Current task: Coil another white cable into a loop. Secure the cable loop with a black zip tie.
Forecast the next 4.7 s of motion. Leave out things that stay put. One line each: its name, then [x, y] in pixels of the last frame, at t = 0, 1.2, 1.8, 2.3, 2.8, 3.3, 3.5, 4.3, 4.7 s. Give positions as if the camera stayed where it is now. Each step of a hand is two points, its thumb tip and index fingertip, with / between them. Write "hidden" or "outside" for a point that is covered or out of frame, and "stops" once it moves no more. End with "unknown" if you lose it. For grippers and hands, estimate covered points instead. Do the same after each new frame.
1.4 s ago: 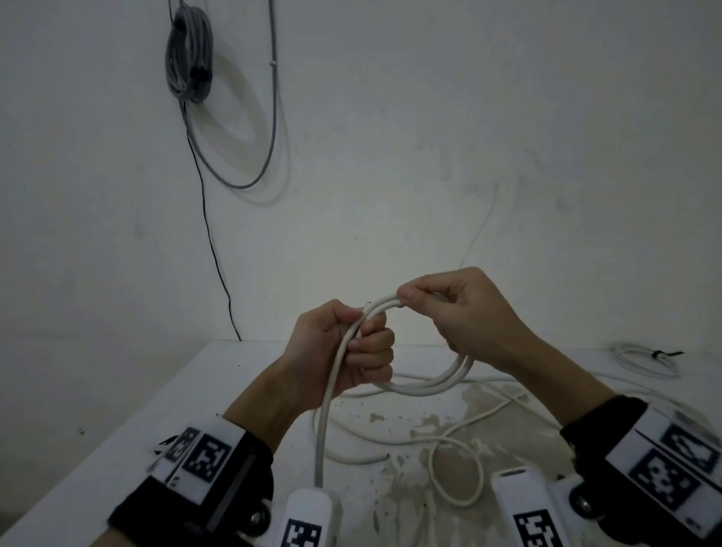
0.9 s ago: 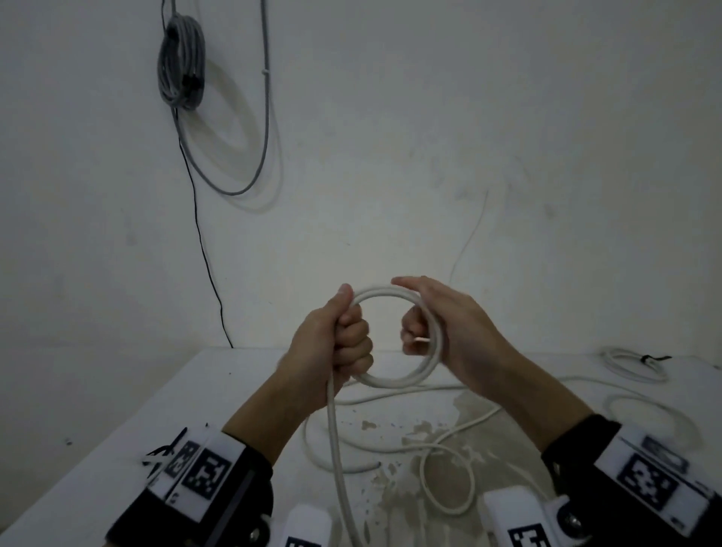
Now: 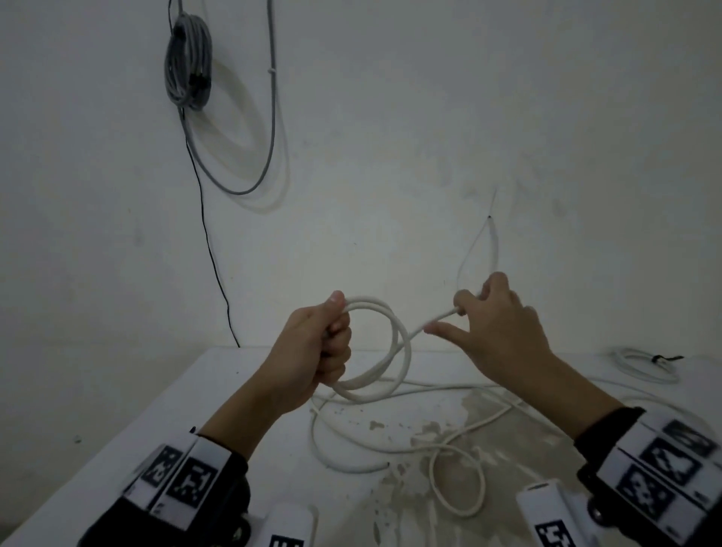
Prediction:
white cable: [372, 347] [402, 386] [403, 423] [399, 437] [408, 431] [400, 420] [372, 417] [171, 532] outside
black zip tie: hidden [207, 440] [207, 440] [207, 440] [207, 440] [207, 440] [207, 440] [207, 440] [211, 456]
left hand: [339, 290]/[326, 328] [384, 328]/[375, 354] [376, 317]/[390, 387] [404, 326]/[402, 364] [384, 305]/[388, 375] [372, 343]/[394, 388] [345, 345]/[347, 385] [181, 445]/[153, 487] [168, 465]/[138, 505]
right hand: [423, 329]/[458, 318] [408, 320]/[404, 337] [399, 345]/[404, 370] [389, 347]/[400, 394] [384, 337]/[403, 375] [393, 319]/[412, 371] [373, 326]/[374, 373] [219, 444]/[216, 468] [234, 463]/[231, 474]

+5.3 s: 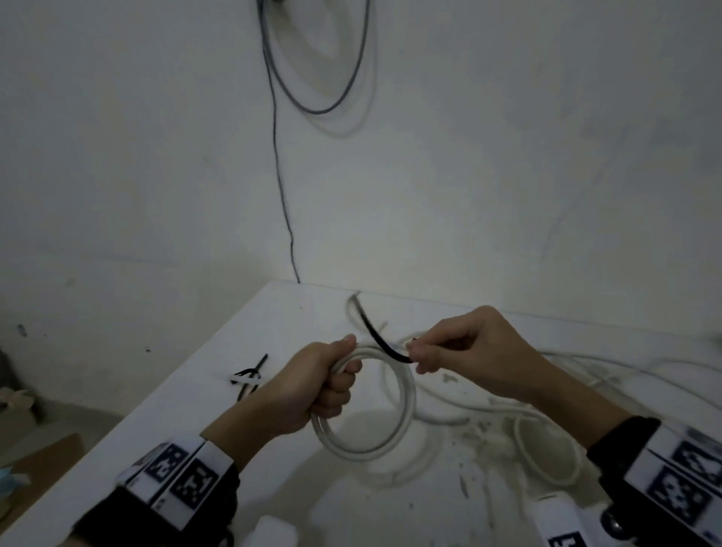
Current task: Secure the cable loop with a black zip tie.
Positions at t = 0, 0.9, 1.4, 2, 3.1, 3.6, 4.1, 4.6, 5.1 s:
white cable: [364, 403] [485, 416] [480, 421] [496, 402] [518, 341] [520, 333] [524, 368] [567, 429] [544, 417]
black zip tie: [379, 338] [536, 371] [537, 385] [557, 329] [549, 352] [552, 326] [545, 367] [580, 386] [566, 396]
left hand: [353, 334]/[348, 367] [488, 329]/[479, 383] [504, 346]/[497, 400] [509, 317]/[484, 368] [539, 340]/[504, 353] [538, 334]/[503, 347] [534, 378]/[493, 378] [581, 449]/[547, 443] [554, 429]/[522, 418]
right hand: [413, 351]/[407, 349] [502, 339]/[508, 334] [503, 341]/[512, 353] [547, 335]/[532, 318] [540, 317]/[551, 348] [552, 322]/[538, 343] [538, 344]/[531, 350] [573, 317]/[589, 314] [551, 385]/[519, 385]

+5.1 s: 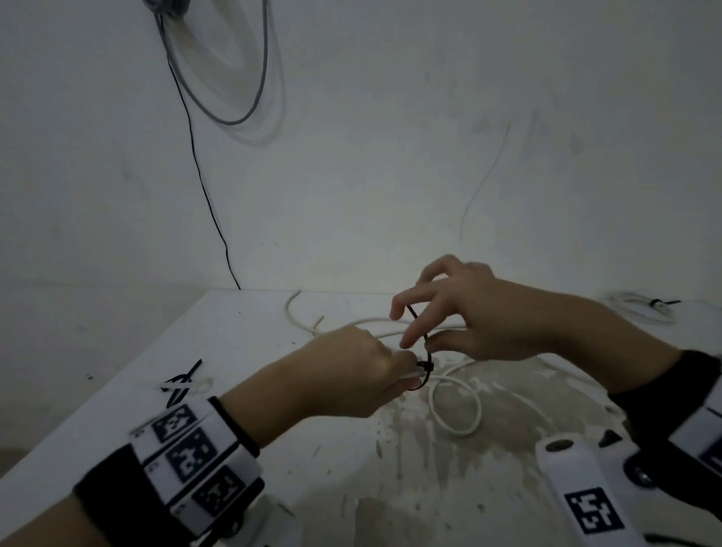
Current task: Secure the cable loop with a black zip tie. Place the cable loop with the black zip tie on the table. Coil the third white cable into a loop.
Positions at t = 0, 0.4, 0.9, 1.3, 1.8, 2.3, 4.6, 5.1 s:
white cable: [414, 372] [404, 350] [415, 352] [376, 397] [383, 413] [384, 357] hidden [643, 301]
black zip tie: [428, 352] [413, 344] [425, 338] [408, 341] [420, 352] [418, 284] hidden [614, 283]
left hand: [415, 379]/[402, 377] [409, 352]/[414, 333] [426, 357]/[399, 361] [410, 337]/[412, 372] [416, 337]/[363, 347] [401, 275]/[371, 308] unknown
right hand: [415, 344]/[391, 348] [411, 332]/[394, 340] [428, 310]/[424, 316] [414, 319]/[402, 325] [438, 342]/[445, 362] [434, 278]/[425, 266] unknown

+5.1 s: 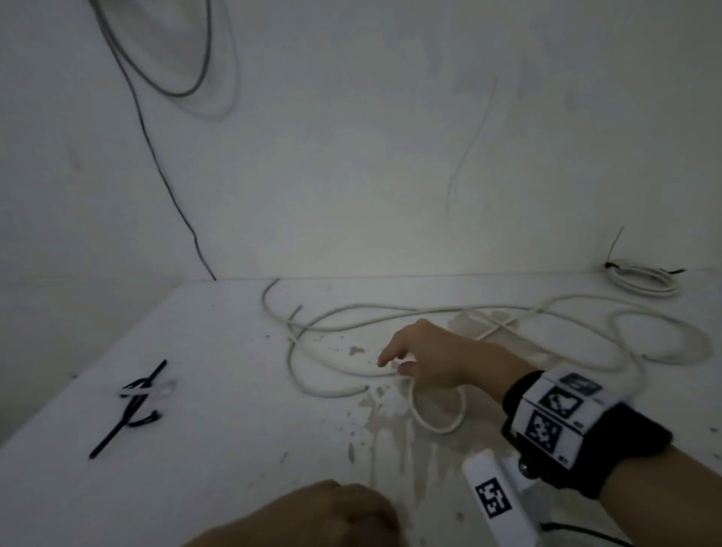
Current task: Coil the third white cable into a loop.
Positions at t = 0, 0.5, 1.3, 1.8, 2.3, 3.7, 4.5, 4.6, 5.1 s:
white cable: [457, 395] [381, 319] [440, 187] [384, 266] [384, 284] [326, 245] [394, 309] [391, 309] [376, 305]

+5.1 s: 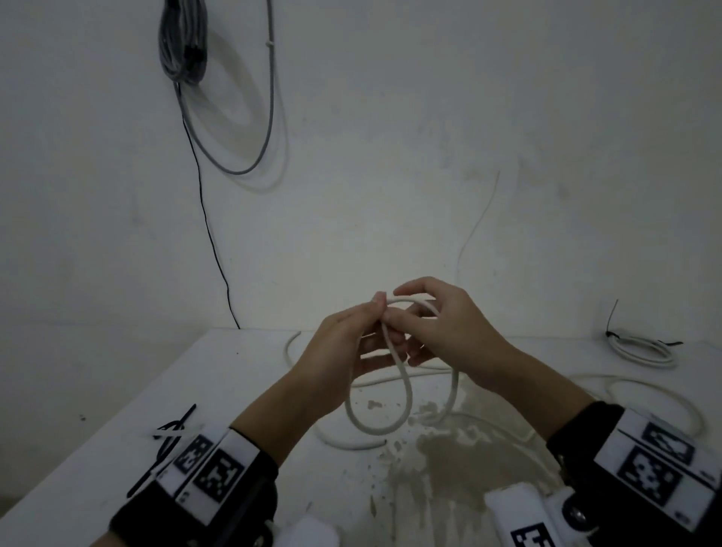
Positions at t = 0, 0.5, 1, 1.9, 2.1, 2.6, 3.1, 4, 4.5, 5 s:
white cable: [395, 361] [390, 343] [400, 381] [349, 292] [345, 283] [361, 311] [345, 325] [360, 370] [392, 376] [399, 360]
left hand: [384, 292]/[410, 322] [345, 298]/[366, 297] [387, 339]/[366, 367] [264, 249]/[270, 275] [257, 245]/[270, 266] [335, 270]/[349, 292] [315, 298]/[319, 322] [361, 324]/[365, 346] [366, 323]/[372, 342] [355, 285]/[349, 321]
right hand: [380, 311]/[387, 299] [405, 327]/[399, 338] [398, 337]/[402, 352] [421, 365]/[416, 381] [425, 348]/[428, 363] [394, 347]/[413, 372] [496, 288]/[500, 319] [410, 319]/[394, 329] [404, 316]/[382, 328] [418, 305]/[395, 330]

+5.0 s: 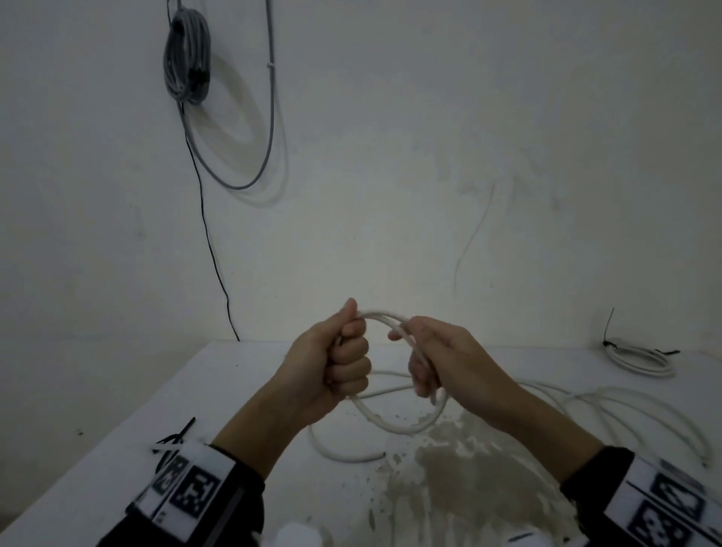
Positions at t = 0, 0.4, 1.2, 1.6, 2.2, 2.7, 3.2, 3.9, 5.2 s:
white cable: [395, 372] [337, 298] [382, 391] [420, 388] [404, 369] [396, 373] [391, 361] [399, 376] [353, 310]
left hand: [351, 299]/[345, 334] [270, 267]/[295, 278] [374, 327]/[370, 340] [381, 333]/[402, 363] [358, 320]/[355, 344] [351, 309]/[356, 354] [336, 312]/[346, 347] [362, 343]/[360, 363] [295, 263]/[289, 295]
right hand: [413, 318]/[391, 342] [438, 373]/[441, 394] [399, 383]/[414, 374] [392, 331]/[411, 310] [424, 324]/[413, 357] [411, 308]/[417, 349] [449, 298]/[415, 350] [408, 322]/[429, 361] [415, 358]/[407, 366]

